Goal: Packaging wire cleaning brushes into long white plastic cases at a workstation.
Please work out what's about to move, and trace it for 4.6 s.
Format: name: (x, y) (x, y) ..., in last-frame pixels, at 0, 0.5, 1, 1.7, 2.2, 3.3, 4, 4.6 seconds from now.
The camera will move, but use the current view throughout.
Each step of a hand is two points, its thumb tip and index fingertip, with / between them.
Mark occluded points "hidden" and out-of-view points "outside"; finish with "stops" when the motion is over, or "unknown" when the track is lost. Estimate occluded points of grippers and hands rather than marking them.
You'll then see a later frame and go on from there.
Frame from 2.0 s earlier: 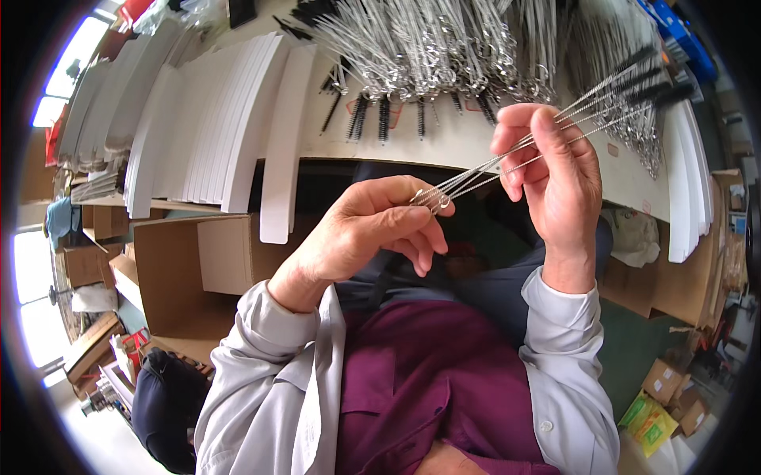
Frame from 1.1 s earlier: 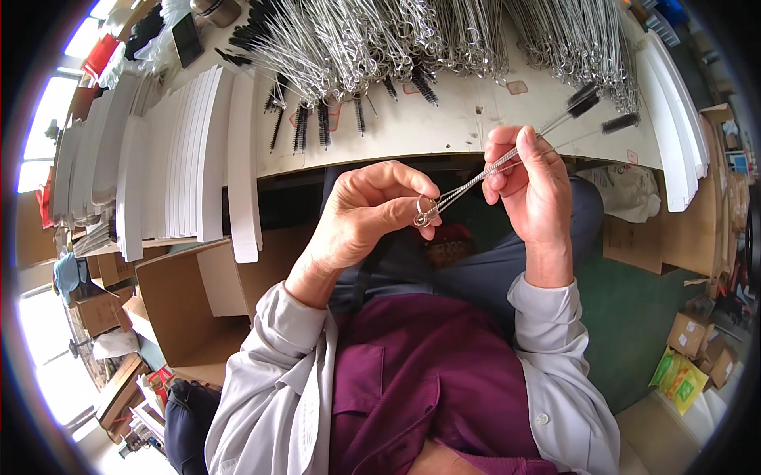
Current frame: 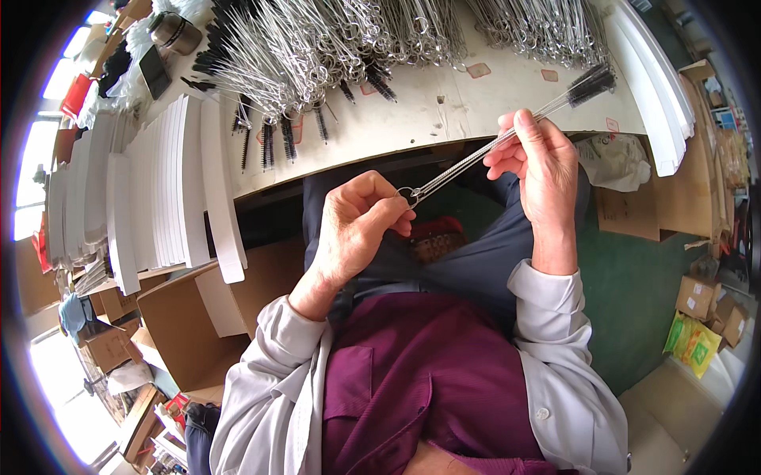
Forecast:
bunch of black-bristled wire brushes: (505, 139) (492, 144) (499, 149) (503, 146) (524, 114) (559, 65) (489, 2) outside
left hand: (400, 200)/(401, 209) (409, 210)/(411, 216) (411, 202)/(412, 209) (438, 227)/(438, 208) (455, 197)/(459, 209) (471, 33)/(466, 30) outside unknown
right hand: (528, 113)/(503, 122) (516, 113)/(499, 118) (525, 117)/(518, 116) (508, 125)/(505, 140) (517, 124)/(492, 133) (552, 73)/(533, 75) outside outside

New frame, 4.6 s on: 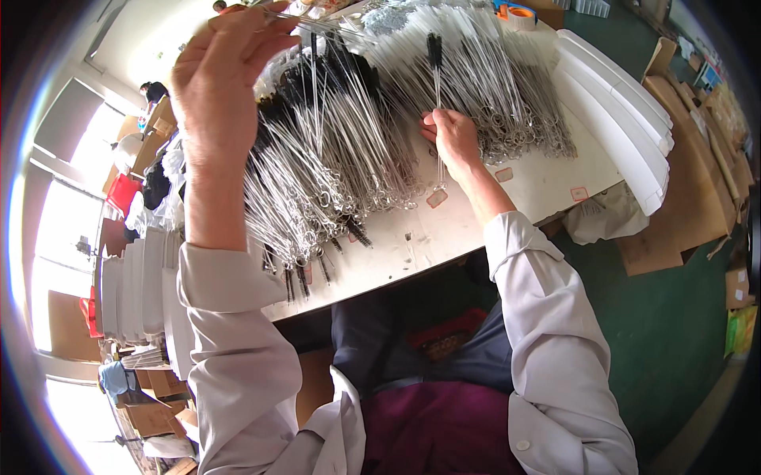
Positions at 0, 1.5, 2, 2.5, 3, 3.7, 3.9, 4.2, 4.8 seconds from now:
bunch of black-bristled wire brushes: (439, 109) (391, 258) (395, 276) (393, 285) (388, 292) (374, 302) (368, 301) (368, 304) (354, 336)
bunch of white-bristled wire brushes: (333, 31) (390, 279) (387, 285) (391, 284) (386, 293) (373, 303) (368, 302) (367, 306) (358, 339)
long white box: (256, 308) (256, 308) (256, 308) (256, 308) (256, 305) (245, 327) (237, 308) (222, 295) (227, 287)
left hand: (234, 23)/(261, 11) (310, 205)/(319, 208) (310, 215)/(313, 221) (319, 268)/(316, 260) (271, 312)/(251, 316) (250, 324)/(266, 331) (235, 297)/(257, 302) (218, 292)/(243, 277) (234, 276)/(241, 252)
right hand: (436, 108)/(422, 119) (406, 265)/(399, 284) (412, 290)/(403, 298) (408, 303)/(403, 300) (413, 311)/(411, 318) (402, 321)/(404, 326) (397, 322)/(399, 325) (399, 325)/(400, 330) (394, 354)/(394, 355)

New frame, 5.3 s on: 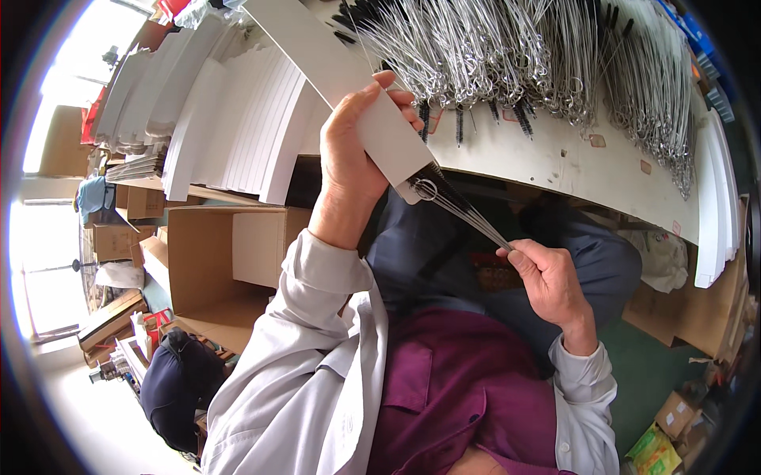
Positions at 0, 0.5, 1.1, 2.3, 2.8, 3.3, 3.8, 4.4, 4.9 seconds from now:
bunch of black-bristled wire brushes: (466, 216) hidden hidden (516, 241) (508, 230) (507, 228) (503, 229) hidden hidden
long white box: (345, 89) (400, 125) (462, 193) (454, 252) (446, 251) (445, 251) (456, 250) (465, 248) (476, 247)
left hand: (369, 85)/(392, 75) (435, 135)/(459, 136) (477, 267)/(498, 229) (473, 261)/(473, 230) (470, 257)/(464, 228) (472, 260)/(466, 232) (474, 269)/(467, 234) (476, 269)/(473, 230) (475, 266)/(472, 229)
right hand: (511, 251)/(505, 251) (489, 217)/(486, 195) (528, 251)/(530, 241) (530, 228)/(526, 223) (516, 232)/(522, 225) (513, 233)/(523, 228) (509, 248)/(512, 239) (503, 242)/(512, 230) (494, 250)/(505, 226)

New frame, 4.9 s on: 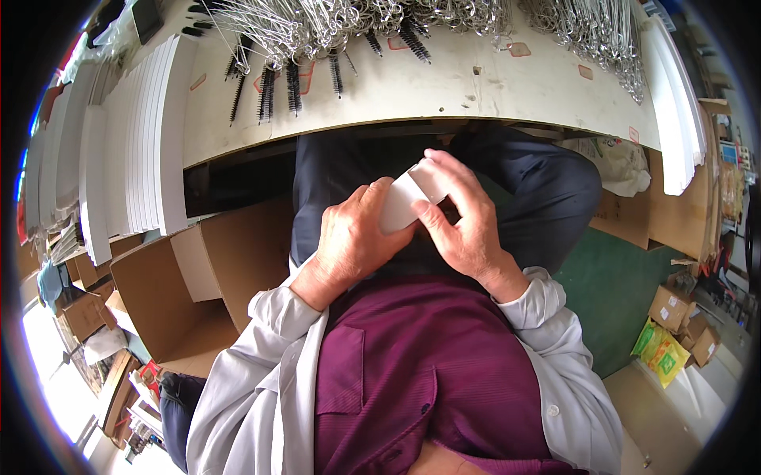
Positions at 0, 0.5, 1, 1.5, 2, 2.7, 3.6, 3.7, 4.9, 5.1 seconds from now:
long white box: (383, 214) (391, 212) (396, 211) (396, 212) (400, 214) (396, 213) (285, 209) (259, 199) hidden hidden
left hand: (405, 222)/(389, 183) (415, 227)/(403, 167) (415, 222)/(410, 174) (413, 224)/(394, 176) (412, 225)/(401, 188) (410, 223)/(394, 182) (287, 239)/(277, 218) (255, 228)/(245, 210) (175, 132)/(160, 120) (218, 112)/(201, 95)
right hand: (417, 201)/(423, 171) (440, 199)/(425, 184) (431, 200)/(424, 181) (416, 201)/(413, 188) (419, 196)/(422, 201) (405, 216)/(407, 184) (416, 147)/(416, 126) (420, 135)/(421, 116) (429, 113)/(433, 112) (545, 114)/(550, 110)

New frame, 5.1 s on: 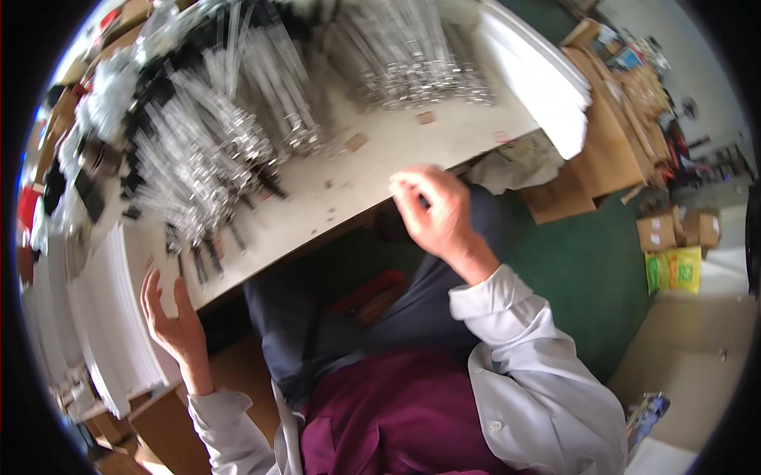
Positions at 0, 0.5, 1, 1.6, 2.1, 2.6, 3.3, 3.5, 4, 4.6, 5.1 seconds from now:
long white box: (535, 83) (535, 83) (540, 82) (316, 198) (291, 286) (282, 297) (274, 310) (274, 311) (277, 308) (297, 295) (309, 264)
left hand: (173, 284)/(156, 273) (218, 257)/(199, 240) (217, 256)/(198, 242) (342, 296)/(334, 258) (336, 292)/(329, 237) (319, 295)/(307, 249) (322, 298)/(313, 254) (324, 301)/(314, 258) (322, 300)/(314, 261) (318, 306)/(301, 265) (311, 292)/(289, 243)
right hand: (401, 184)/(404, 178) (550, 136)/(562, 113) (562, 137)/(573, 117) (449, 231)/(443, 189) (378, 280)/(349, 251) (366, 270)/(362, 238) (351, 275)/(352, 259) (350, 274)/(352, 269) (361, 274)/(360, 253) (367, 279)/(347, 243) (366, 259)/(341, 218)

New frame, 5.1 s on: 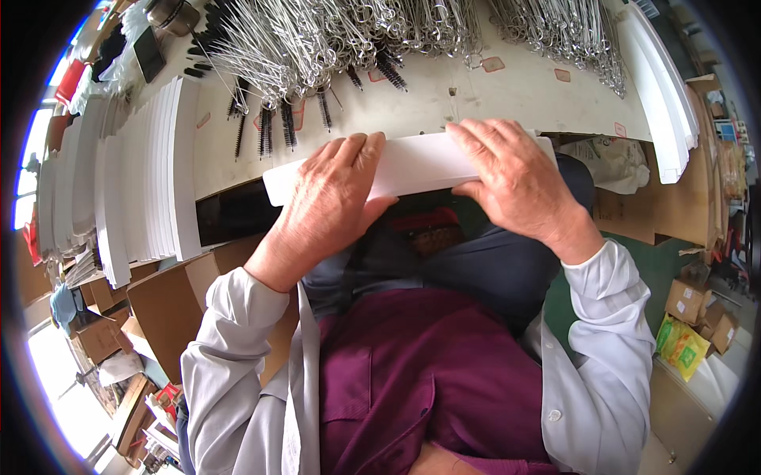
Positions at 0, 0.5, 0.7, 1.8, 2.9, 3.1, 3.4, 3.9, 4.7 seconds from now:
long white box: (407, 164) (406, 113) (407, 113) (413, 130) (376, 209) (376, 212) (381, 220) (388, 226) (390, 230)
left hand: (388, 198)/(385, 135) (414, 133)/(406, 91) (414, 134)/(404, 94) (340, 172)/(351, 130) (390, 233)/(369, 193) (389, 235)/(366, 194) (401, 241)/(382, 192) (407, 240)/(393, 193) (412, 235)/(386, 199)
right hand: (462, 183)/(455, 130) (479, 120)/(465, 82) (478, 119)/(464, 82) (498, 135)/(505, 87) (439, 200)/(450, 173) (427, 207)/(437, 179) (414, 213)/(413, 204) (401, 229)/(405, 231) (404, 224)/(401, 209)

